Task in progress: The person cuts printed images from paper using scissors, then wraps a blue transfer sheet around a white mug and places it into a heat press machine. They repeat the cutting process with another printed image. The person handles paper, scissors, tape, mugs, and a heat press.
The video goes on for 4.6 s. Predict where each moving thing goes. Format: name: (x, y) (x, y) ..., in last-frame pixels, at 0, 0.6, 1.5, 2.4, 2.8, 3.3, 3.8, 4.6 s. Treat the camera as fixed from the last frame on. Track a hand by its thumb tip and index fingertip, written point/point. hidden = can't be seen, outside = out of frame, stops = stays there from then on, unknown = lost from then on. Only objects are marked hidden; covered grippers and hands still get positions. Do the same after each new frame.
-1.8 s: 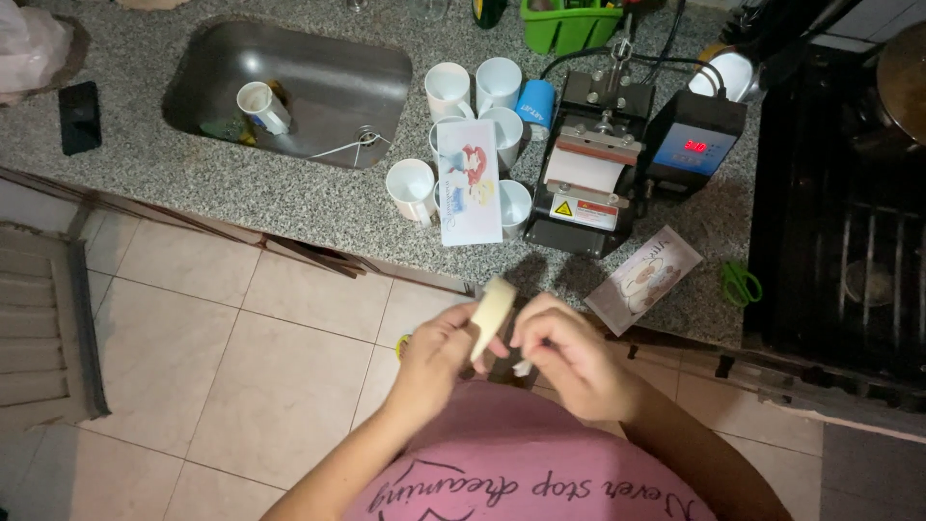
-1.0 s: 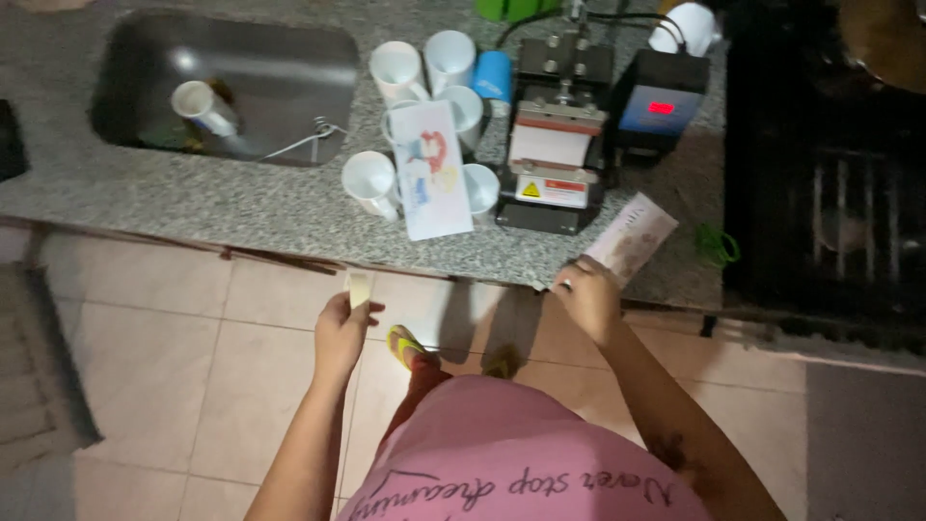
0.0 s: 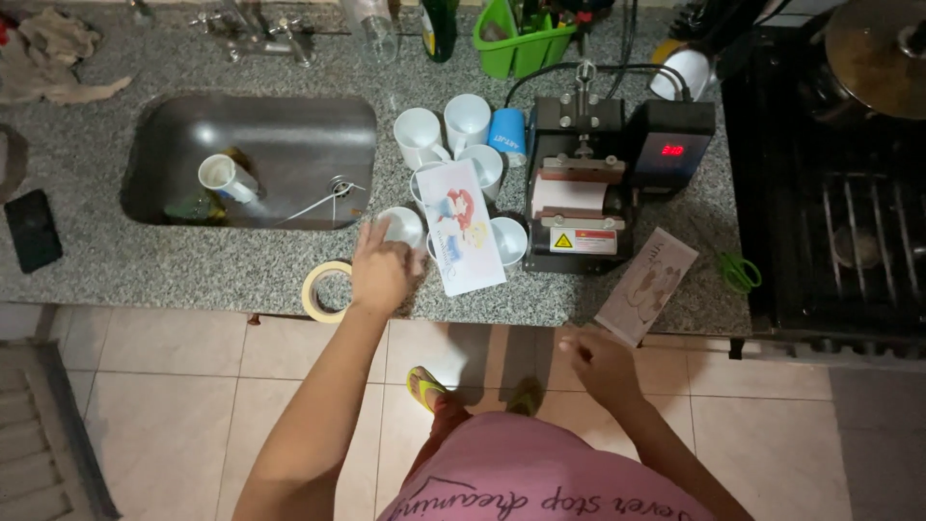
white mug: (401, 232) (540, 346) (556, 367) (531, 365) (572, 261) (516, 366) (579, 392) (628, 436)
blue-backed printed transfer sheet: (647, 285) (647, 285) (647, 285) (647, 285) (647, 285) (657, 290) (693, 290) (607, 336)
left hand: (419, 254)/(406, 251) (481, 380)/(494, 355) (518, 389)/(468, 306) (461, 287)/(501, 229) (493, 352)/(521, 376) (412, 353)/(462, 332) (497, 332)/(550, 349) (569, 393)/(583, 374)
right hand: (569, 349)/(570, 350) (525, 382)/(529, 297) (551, 380)/(545, 387) (552, 256)/(530, 276) (608, 212)/(591, 199) (637, 324)/(650, 359) (691, 330)/(709, 322) (701, 269)/(693, 260)

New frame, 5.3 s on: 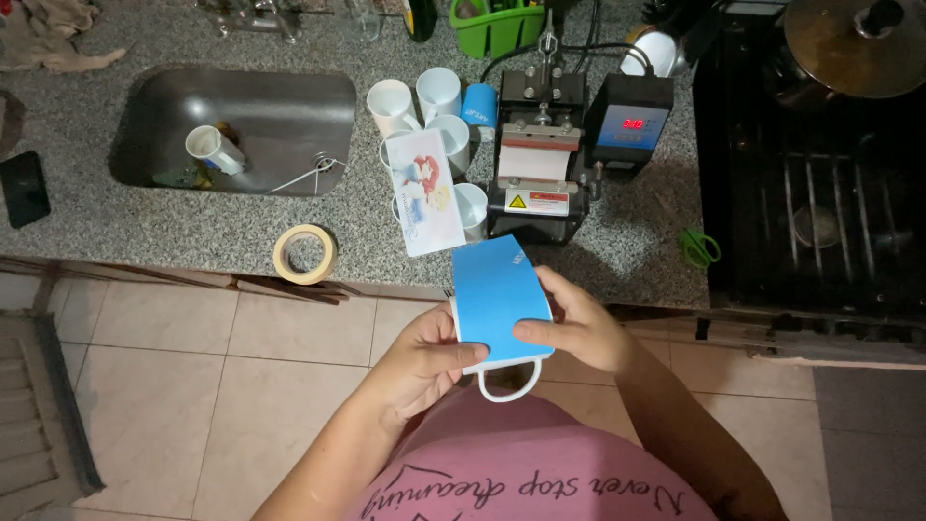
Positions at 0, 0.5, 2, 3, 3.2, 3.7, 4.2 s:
left hand: (499, 352)/(502, 314) (487, 340)/(497, 311) (484, 348)/(494, 308) (485, 342)/(500, 300) (487, 340)/(502, 298) (486, 338)/(503, 299) (469, 326)/(491, 312)
right hand: (513, 328)/(506, 283) (513, 325)/(511, 288) (516, 350)/(515, 275) (517, 355)/(518, 271) (519, 355)/(521, 271) (519, 350)/(519, 273) (522, 331)/(520, 269)

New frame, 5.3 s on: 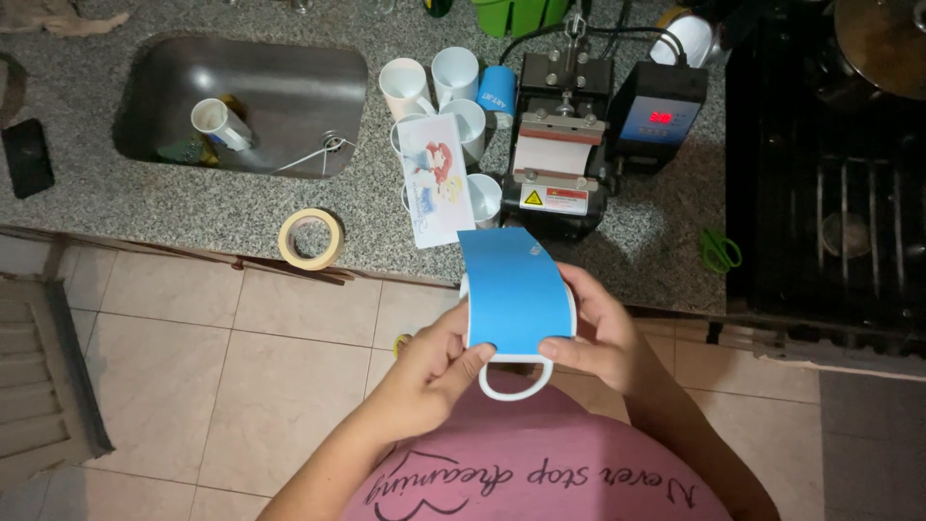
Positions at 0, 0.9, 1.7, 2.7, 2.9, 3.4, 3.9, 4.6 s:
white mug: (518, 317) (522, 323) (438, 290) (463, 286) (458, 285) (472, 281) (476, 297) (481, 295)
blue-backed printed transfer sheet: (517, 294) (520, 306) (436, 280) (462, 277) (457, 276) (470, 273) (475, 274) (516, 290)
small piece of tape: hidden hidden hidden (468, 322) (478, 310) (489, 308) hidden hidden
left hand: (493, 347)/(509, 296) (494, 358)/(516, 308) (425, 324)/(442, 313) (447, 304)/(461, 295) (448, 303)/(464, 296) (458, 317)/(471, 291) (443, 330)/(461, 290) (475, 348)/(490, 330)
right hand: (543, 344)/(535, 267) (548, 361)/(544, 296) (569, 255)/(567, 248) (485, 316)/(488, 314) (477, 310)/(511, 286) (469, 320)/(542, 210) (485, 342)/(542, 212) (528, 324)/(529, 255)

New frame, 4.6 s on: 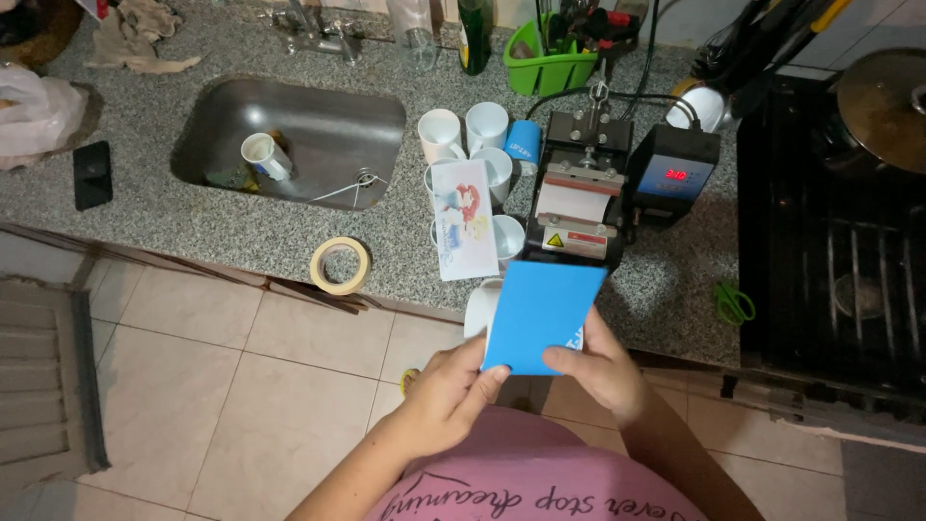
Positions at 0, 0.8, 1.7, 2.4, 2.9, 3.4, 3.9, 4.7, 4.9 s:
white mug: (506, 321) (528, 325) (527, 325) (468, 322) (457, 311) (469, 298) (493, 305) (545, 283) (586, 256)
blue-backed printed transfer sheet: (540, 318) (543, 352) (533, 352) (467, 341) (465, 329) (467, 277) (496, 284) (554, 265) (602, 243)
small piece of tape: hidden hidden hidden hidden hidden (477, 275) (496, 281) hidden hidden
small piece of tape: hidden hidden hidden (556, 330) (540, 330) (485, 323) (505, 326) hidden hidden
left hand: (501, 369)/(514, 353) (519, 366)/(529, 354) (507, 369)/(497, 383) (447, 323)/(460, 328) (441, 322)/(438, 354) (466, 327)/(461, 357) (476, 335)/(483, 358) (532, 293)/(517, 326) (567, 262)/(572, 280)
right hand: (549, 352)/(551, 288) (549, 336)/(574, 347) (533, 352)/(546, 265) (577, 303)/(575, 296) (547, 324)/(548, 327) (494, 317)/(498, 316) (490, 336)/(526, 264) (580, 305)/(579, 284) (614, 293)/(600, 278)

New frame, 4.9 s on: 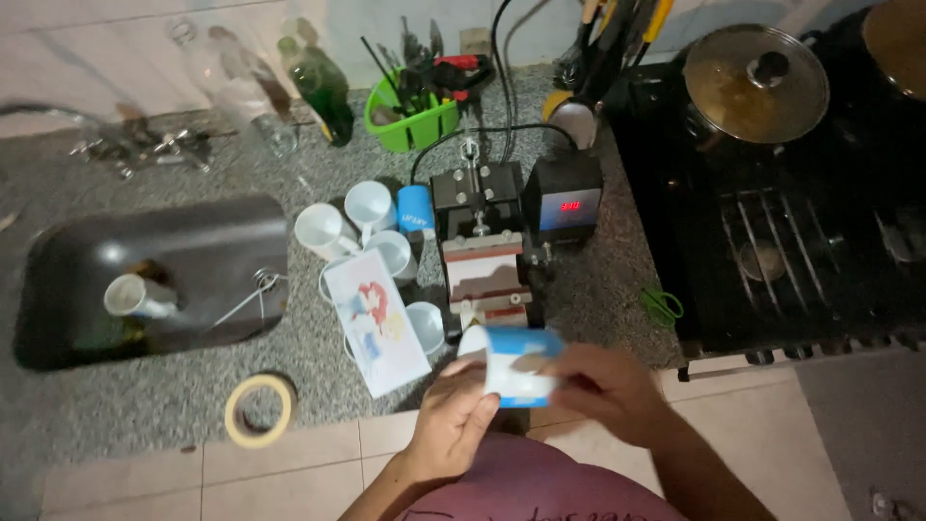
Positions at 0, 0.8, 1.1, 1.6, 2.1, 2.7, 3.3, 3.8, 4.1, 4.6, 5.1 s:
white mug: (509, 366) (556, 258) (556, 258) (523, 269) (484, 271) (485, 275) (485, 276) (485, 275) (492, 281) stops
blue-backed printed transfer sheet: (521, 346) (559, 271) (561, 271) (534, 266) (478, 259) (482, 264) (475, 264) (476, 263) (489, 264) stops
heat press lever with red handle: (454, 64) (454, 64) (454, 64) (454, 64) (454, 64) (454, 64) (454, 64) (454, 64) (454, 64) (456, 65) (455, 25)
left hand: (490, 397)/(503, 400) (405, 349)/(410, 338) (423, 358)/(428, 347) (425, 366)/(433, 354) (419, 368)/(428, 358) (422, 363)/(429, 353) (421, 358)/(428, 348) (426, 353)/(434, 345) (436, 356)/(440, 348) (468, 349)/(454, 334) (465, 345)/(452, 331)
right hand: (550, 393)/(532, 376) (574, 266)/(559, 264) (572, 267)/(556, 256) (538, 274)/(524, 267) (495, 281)/(479, 266) (491, 282)/(475, 279) (495, 286)/(476, 280) (498, 281)/(480, 281) (488, 235)/(484, 239) (460, 103)/(456, 115) (458, 114)/(461, 98)

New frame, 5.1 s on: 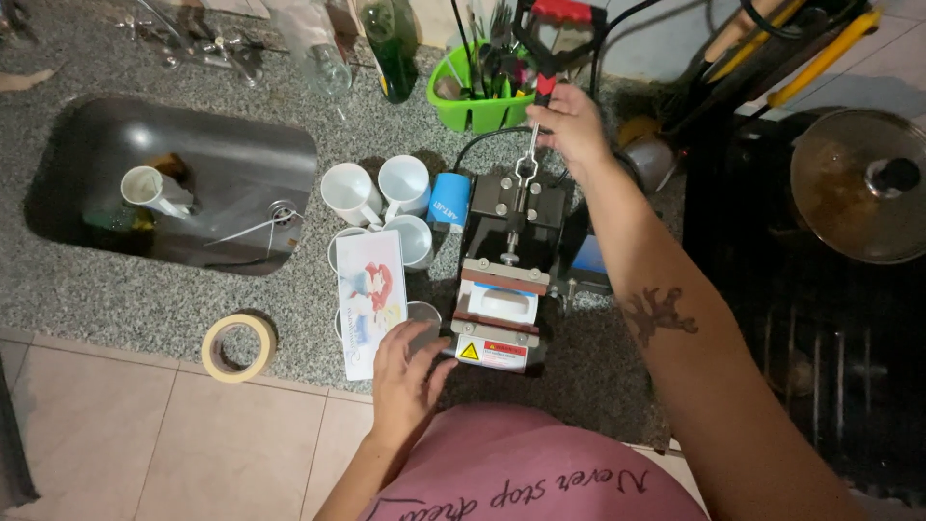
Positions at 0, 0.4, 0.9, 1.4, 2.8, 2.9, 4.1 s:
heat press lever with red handle: (561, 12) (558, 51) (558, 59) (558, 91) (520, 254) stops
left hand: (454, 358)/(445, 342) (456, 356)/(440, 335) (458, 359)/(445, 337) (456, 361)/(447, 347) (444, 398)/(440, 377) (431, 399)/(426, 380) (358, 352)/(360, 361)
right hand: (530, 110)/(538, 93) (536, 115)/(545, 91) (535, 121)/(543, 96) (528, 165)/(546, 119) (616, 266)/(644, 250) (617, 264)/(643, 253) (383, 391)/(388, 378)

